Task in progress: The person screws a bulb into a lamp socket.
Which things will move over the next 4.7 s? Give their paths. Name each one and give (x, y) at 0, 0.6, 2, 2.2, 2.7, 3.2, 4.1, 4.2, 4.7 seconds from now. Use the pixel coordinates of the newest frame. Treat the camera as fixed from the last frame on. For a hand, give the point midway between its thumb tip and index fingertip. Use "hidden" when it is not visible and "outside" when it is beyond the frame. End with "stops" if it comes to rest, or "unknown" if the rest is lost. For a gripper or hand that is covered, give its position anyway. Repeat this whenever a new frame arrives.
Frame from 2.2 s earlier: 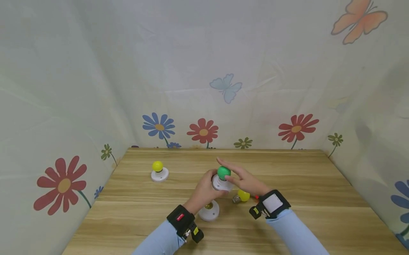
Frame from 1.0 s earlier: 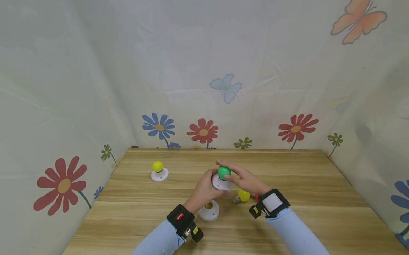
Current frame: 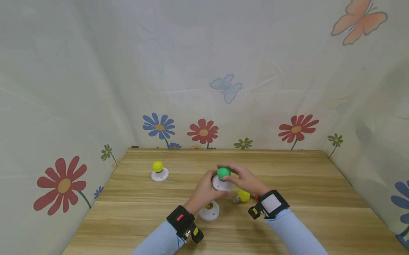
green light bulb: (224, 173) (223, 173) (220, 173) (219, 173) (219, 174) (185, 153) (182, 166) stops
white round lamp socket: (222, 184) (222, 184) (219, 183) (218, 183) (219, 184) (189, 162) (184, 174) (184, 173) hidden
left hand: (226, 179) (226, 179) (224, 178) (223, 178) (223, 179) (193, 160) (187, 169) (186, 166) (199, 178)
right hand: (222, 171) (222, 170) (242, 157) (259, 154) (264, 174) (262, 176) (257, 176) stops

